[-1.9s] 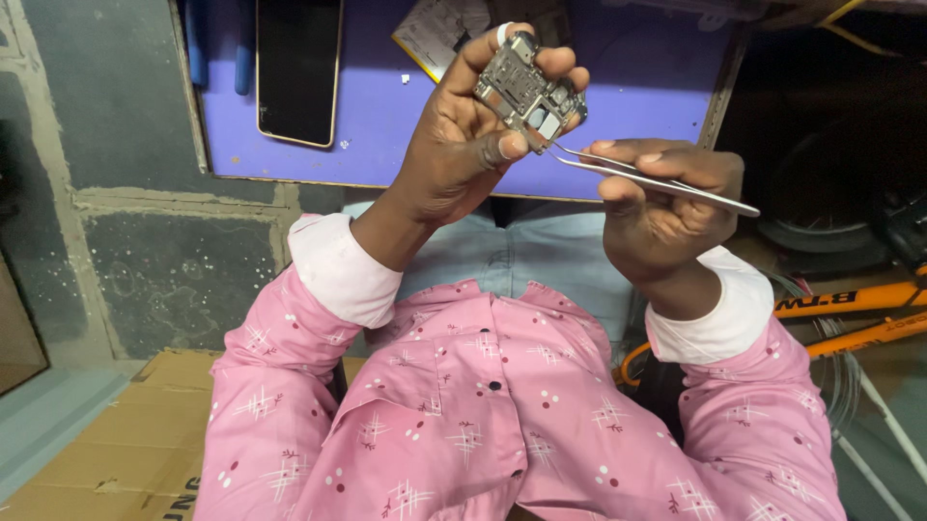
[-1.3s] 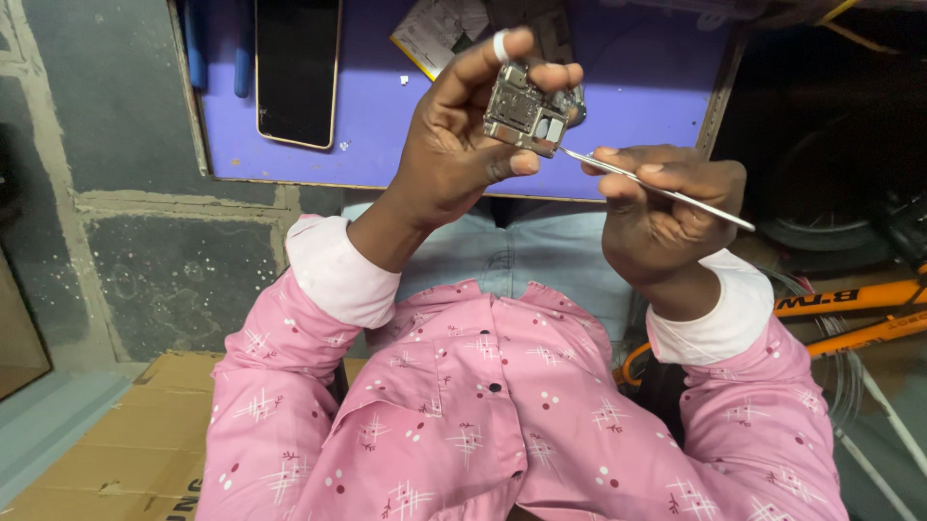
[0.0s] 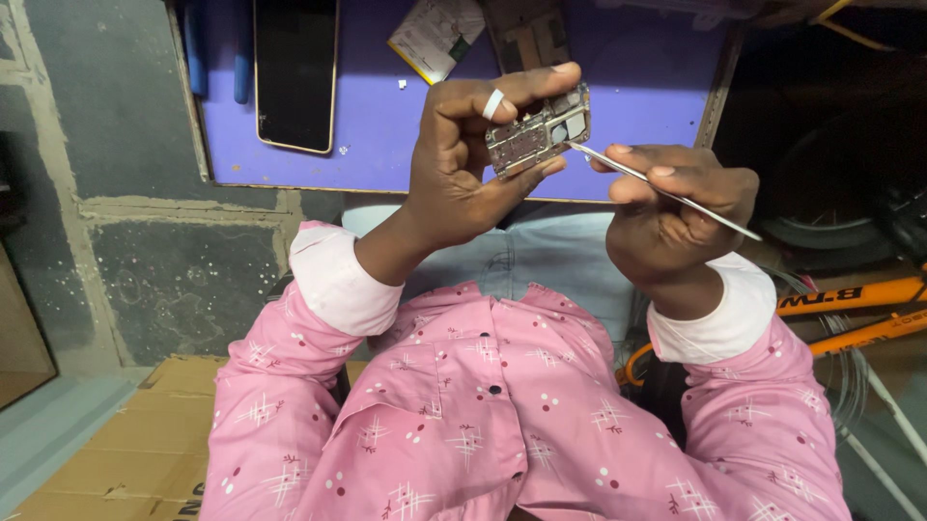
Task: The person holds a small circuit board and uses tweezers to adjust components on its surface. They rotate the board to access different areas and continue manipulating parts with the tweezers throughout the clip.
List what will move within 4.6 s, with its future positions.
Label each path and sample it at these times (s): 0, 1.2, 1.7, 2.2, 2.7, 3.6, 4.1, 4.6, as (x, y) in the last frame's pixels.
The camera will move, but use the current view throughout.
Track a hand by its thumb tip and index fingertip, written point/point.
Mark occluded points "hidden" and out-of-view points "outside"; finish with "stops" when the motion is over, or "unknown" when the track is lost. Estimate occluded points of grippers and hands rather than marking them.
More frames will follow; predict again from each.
small circuit board: (539, 132) (534, 128) (532, 124) (542, 138) (528, 120) (520, 116) (521, 114) (537, 137)
curved metal tweezers: (665, 192) (648, 197) (648, 195) (650, 205) (699, 174) (645, 143) (658, 193) (649, 191)
small grey square pad: (577, 126) (569, 114) (568, 111) (577, 130) (566, 113) (556, 124) (555, 108) (564, 118)
left hand: (558, 170)/(508, 111) (552, 160)/(495, 106) (552, 159)/(501, 106) (560, 173)/(515, 124) (551, 152)/(500, 99) (544, 160)/(506, 87) (544, 148)/(505, 90) (560, 152)/(530, 112)
right hand: (613, 188)/(667, 171) (591, 194)/(656, 168) (593, 189)/(655, 165) (592, 193)/(649, 177) (637, 172)/(715, 154) (597, 141)/(656, 124) (607, 209)/(655, 161) (588, 190)/(632, 155)

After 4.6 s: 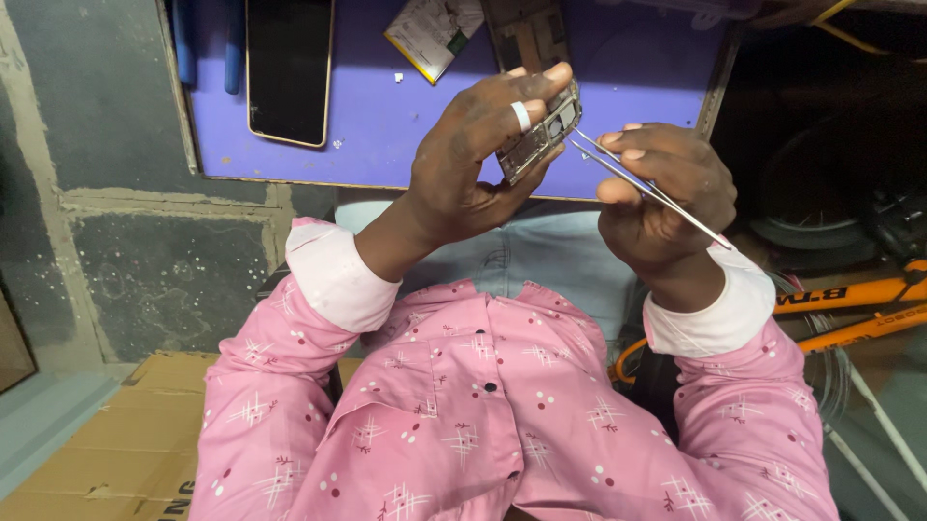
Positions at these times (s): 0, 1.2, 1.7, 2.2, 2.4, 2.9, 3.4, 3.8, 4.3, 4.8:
small circuit board: (540, 133) (535, 132) (533, 131) (524, 121) (522, 123) (534, 133) (536, 143) (541, 149) (533, 140) (534, 143)
curved metal tweezers: (652, 190) (698, 170) (718, 92) (724, 88) (702, 177) (675, 183) (670, 186) (697, 180) (692, 209) (656, 225)
small grey square pad: (569, 114) (598, 99) (656, 10) (649, 45) stops
left hand: (562, 149)/(534, 107) (560, 167)/(523, 80) (554, 171)/(521, 81) (549, 167)/(509, 67) (547, 166)/(507, 67) (555, 172)/(525, 85) (559, 173)/(536, 88) (561, 181)/(539, 91) (550, 184)/(519, 83) (552, 188)/(521, 87)
right hand: (591, 188)/(635, 152) (653, 169)/(691, 138) (671, 80)/(710, 56) (679, 91)/(711, 53) (657, 195)/(690, 141) (624, 192)/(659, 148) (616, 188)/(651, 154) (644, 182)/(679, 147) (651, 229)/(692, 177) (605, 240)/(650, 203)

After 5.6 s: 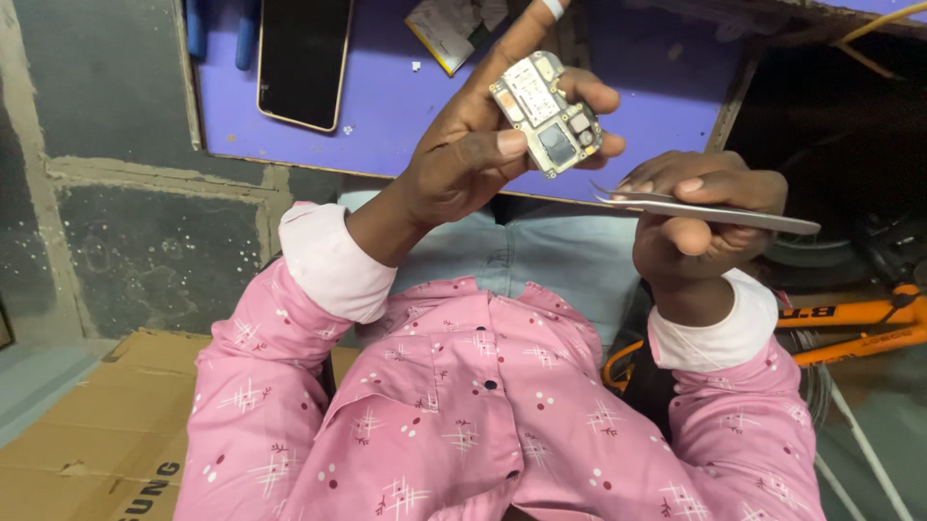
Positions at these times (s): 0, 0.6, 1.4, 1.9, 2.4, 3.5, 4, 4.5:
small circuit board: (546, 113) (554, 113) (560, 119) (563, 121) (563, 121) (566, 124) (568, 126) (564, 119)
curved metal tweezers: (707, 213) (634, 226) (634, 230) (628, 231) (630, 231) (634, 229) (635, 223) (642, 224)
left hand: (518, 135)/(544, 7) (516, 156)/(573, 55) (526, 171)/(588, 92) (529, 168)/(588, 99) (522, 167)/(589, 100) (523, 173)/(591, 108) (531, 175)/(589, 113) (522, 165)/(588, 104)
right hand: (678, 247)/(700, 183) (578, 235)/(646, 201) (575, 234)/(622, 197) (565, 227)/(612, 195) (570, 231)/(620, 198) (575, 232)/(618, 193) (575, 224)/(619, 187) (581, 236)/(623, 189)

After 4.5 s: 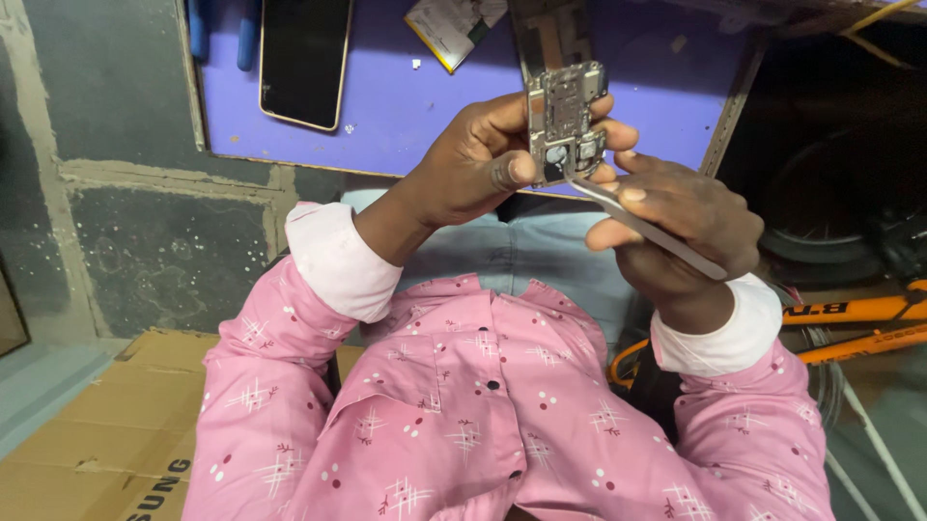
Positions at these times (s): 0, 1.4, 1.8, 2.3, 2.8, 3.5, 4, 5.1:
small circuit board: (566, 122) (569, 123) (572, 132) (570, 134) (570, 134) outside outside (539, 78)
curved metal tweezers: (645, 227) (632, 226) (637, 232) (636, 229) (641, 224) (698, 155) (684, 152) (706, 189)
left hand: (524, 168)/(591, 107) (527, 168)/(591, 110) (528, 177)/(593, 116) (528, 182)/(593, 117) (525, 179)/(593, 117) (460, 27)/outside (465, 31)/outside (481, 109)/(569, 66)
right hand: (584, 239)/(626, 192) (569, 221)/(611, 184) (575, 233)/(614, 194) (575, 229)/(617, 188) (586, 236)/(619, 193) (647, 165)/(679, 121) (634, 157)/(663, 118) (668, 163)/(703, 139)

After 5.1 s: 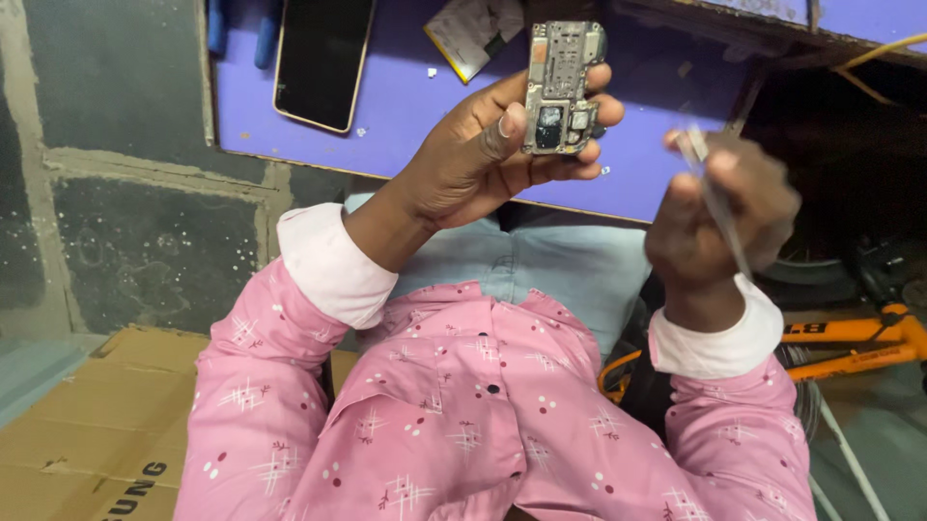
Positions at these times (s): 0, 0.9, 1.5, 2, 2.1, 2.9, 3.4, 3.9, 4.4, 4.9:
small circuit board: (562, 87) (602, 133) (592, 118) (586, 146) (587, 156) (575, 148) (582, 149) (577, 143) (574, 153) (574, 142)
curved metal tweezers: (717, 203) (681, 231) (676, 196) (686, 198) (695, 184) (684, 209) (698, 213) (685, 237) (700, 223) (689, 200)
left hand: (507, 113)/(588, 78) (542, 140)/(614, 147) (549, 120)/(612, 119) (553, 155)/(611, 128) (559, 180)/(614, 131) (579, 194)/(592, 124) (591, 192)/(598, 108) (580, 193)/(588, 122) (575, 200)/(576, 132) (565, 189)/(588, 113)
right hand: (682, 176)/(716, 155) (617, 195)/(643, 185) (628, 179)/(641, 157) (636, 189)/(642, 159) (646, 178)/(654, 149) (669, 215)/(671, 181) (675, 197)/(678, 167) (655, 233)/(668, 193) (669, 229)/(683, 191) (694, 191)/(690, 174)

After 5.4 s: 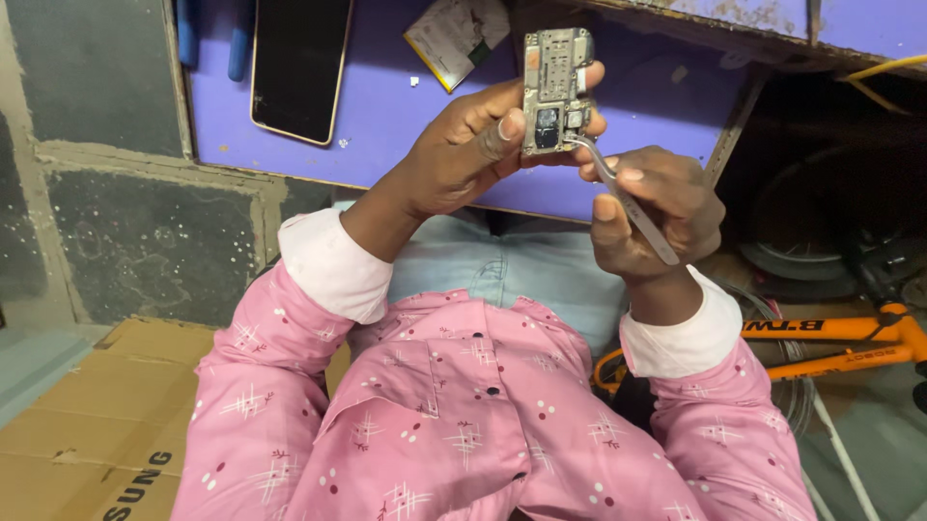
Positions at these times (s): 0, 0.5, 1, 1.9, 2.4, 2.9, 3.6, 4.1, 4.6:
small circuit board: (558, 90) (558, 93) (564, 100) (563, 99) (566, 104) (568, 118) (559, 125) (574, 102) (536, 81)
curved metal tweezers: (627, 201) (623, 196) (609, 202) (623, 200) (627, 205) (649, 194) (772, 79) (801, 34) (788, 0)
left hand: (507, 121)/(580, 82) (507, 125)/(579, 90) (516, 130)/(582, 98) (510, 127)/(579, 99) (512, 120)/(585, 104) (503, 128)/(596, 124) (517, 150)/(590, 113) (553, 131)/(568, 75) (535, 123)/(544, 42)
right hand: (599, 203)/(632, 169) (591, 189)/(620, 157) (584, 191)/(604, 163) (596, 196)/(616, 160) (603, 195)/(621, 162) (628, 203)/(656, 164) (774, 101)/(785, 74) (782, 59)/(810, 33) (772, 53)/outside

